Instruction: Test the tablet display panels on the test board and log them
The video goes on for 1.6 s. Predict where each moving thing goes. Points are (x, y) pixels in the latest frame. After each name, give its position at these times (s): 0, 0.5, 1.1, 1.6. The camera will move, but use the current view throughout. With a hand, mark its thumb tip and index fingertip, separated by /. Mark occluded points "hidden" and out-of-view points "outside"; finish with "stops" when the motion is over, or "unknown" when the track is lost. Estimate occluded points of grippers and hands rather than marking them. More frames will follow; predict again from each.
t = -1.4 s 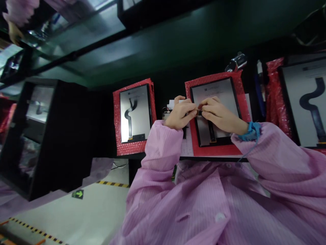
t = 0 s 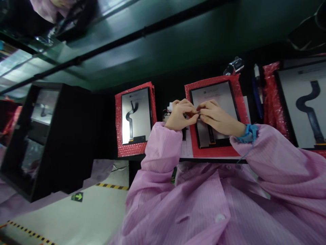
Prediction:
orange test board ribbon cable: (194, 112) (181, 106) stops
left hand: (198, 115)/(196, 118) (181, 133)/(181, 126) (186, 139)/(186, 129) (203, 143)/(201, 132)
right hand: (200, 116)/(198, 121) (208, 102)/(204, 99) (241, 120)/(241, 111) (241, 133)/(246, 119)

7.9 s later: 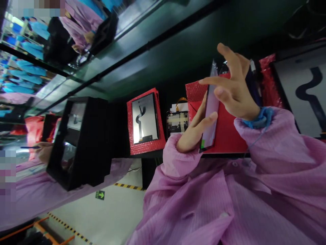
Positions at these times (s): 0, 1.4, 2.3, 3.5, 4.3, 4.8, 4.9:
tablet display panel with flex cable: hidden (244, 109) (216, 111) (216, 111) (216, 111) (216, 113) (217, 110)
red bubble-wrap sleeve: (222, 124) (222, 124) (222, 124) (222, 124) (216, 117) stops
orange test board ribbon cable: (181, 101) (181, 101) (184, 104) (191, 112) (178, 98) stops
right hand: (215, 90)/(198, 84) (249, 86)/(272, 55) (191, 107)/(194, 112) (195, 113)/(195, 116) (226, 79)/(228, 79) (233, 71)/(229, 73) (242, 63)/(235, 69)

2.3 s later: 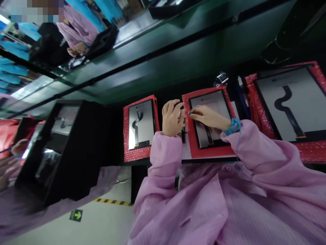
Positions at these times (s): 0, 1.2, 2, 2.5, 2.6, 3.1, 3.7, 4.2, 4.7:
tablet display panel with flex cable: (210, 118) (210, 118) (210, 118) (211, 119) (212, 117) (218, 113) (138, 125) (141, 127) (141, 127)
red bubble-wrap sleeve: (211, 123) (211, 123) (210, 123) (211, 123) (211, 121) (218, 115) (140, 129) (141, 128) (143, 131)
orange test board ribbon cable: (182, 111) (187, 118) (175, 105) stops
left hand: (183, 111)/(185, 108) (188, 118)/(188, 122) (191, 123)/(171, 108) (211, 145)/(199, 124) (210, 146)/(198, 124) (202, 134)/(185, 121) (129, 134)/(127, 137) (127, 137)/(123, 134) (149, 149)/(142, 145)
right hand: (188, 114)/(191, 119) (191, 119)/(192, 122) (218, 91)/(220, 90) (224, 84)/(221, 86) (231, 79)/(225, 82) (239, 67)/(242, 61) (217, 86)/(220, 70) (214, 88)/(216, 73) (223, 99)/(236, 76)

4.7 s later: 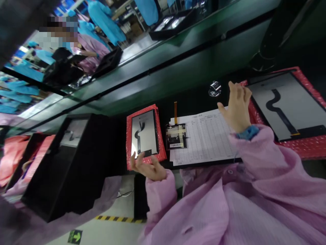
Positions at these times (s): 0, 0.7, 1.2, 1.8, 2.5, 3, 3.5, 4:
tablet display panel with flex cable: (286, 106) (286, 106) (277, 120) (212, 123) stops
red bubble-wrap sleeve: (285, 112) (291, 116) (281, 131) (212, 131) (212, 131) (211, 128) stops
blue pen: (240, 104) (240, 104) (240, 104) (240, 104) (238, 102) (235, 139) (275, 136) (229, 141)
blue pen cap: hidden hidden hidden hidden hidden (217, 155) (208, 165) (196, 144)
left hand: (153, 155)/(146, 151) (268, 148)/(259, 137) (263, 135)/(254, 129) (197, 134)/(195, 134) (198, 146)/(189, 135) (222, 156)/(220, 153) (207, 159)/(202, 177) (198, 144)/(199, 151)
right hand: (219, 105)/(228, 84) (283, 147)/(283, 150) (274, 159)/(277, 161) (236, 138)/(235, 125) (239, 113)/(236, 110) (220, 147)/(225, 149) (262, 140)/(260, 151) (216, 136)/(223, 145)

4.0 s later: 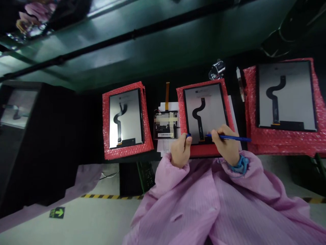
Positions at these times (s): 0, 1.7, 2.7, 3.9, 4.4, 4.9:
blue pen: (228, 137) outside (234, 140) (238, 99) stops
blue pen cap: (188, 135) hidden (210, 152) hidden hidden hidden
orange test board ribbon cable: (167, 96) (167, 96) (167, 96) (160, 90) (166, 95) (180, 107)
right hand: (212, 130)/(217, 139) (313, 114)/(315, 126) (208, 143)/(193, 146) (195, 120)/(195, 98) (195, 111)/(196, 87) (190, 112)/(193, 117)

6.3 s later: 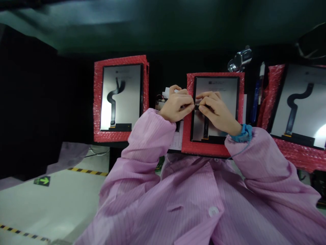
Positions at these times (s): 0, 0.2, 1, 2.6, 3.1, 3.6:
tablet display panel with flex cable: (215, 110) (215, 110) (215, 110) (218, 110) (174, 103) (174, 105)
orange test board ribbon cable: (193, 106) (192, 107) (192, 105) (178, 92) hidden hidden
left hand: (194, 105)/(189, 110) (194, 106)/(188, 111) (196, 106)/(191, 109) (198, 136)/(194, 124) (168, 99)/(177, 94) unknown
right hand: (199, 106)/(200, 111) (198, 107)/(199, 112) (198, 108)/(198, 111) (246, 135)/(246, 120) (192, 130)/(192, 112) (195, 125)/(197, 108)

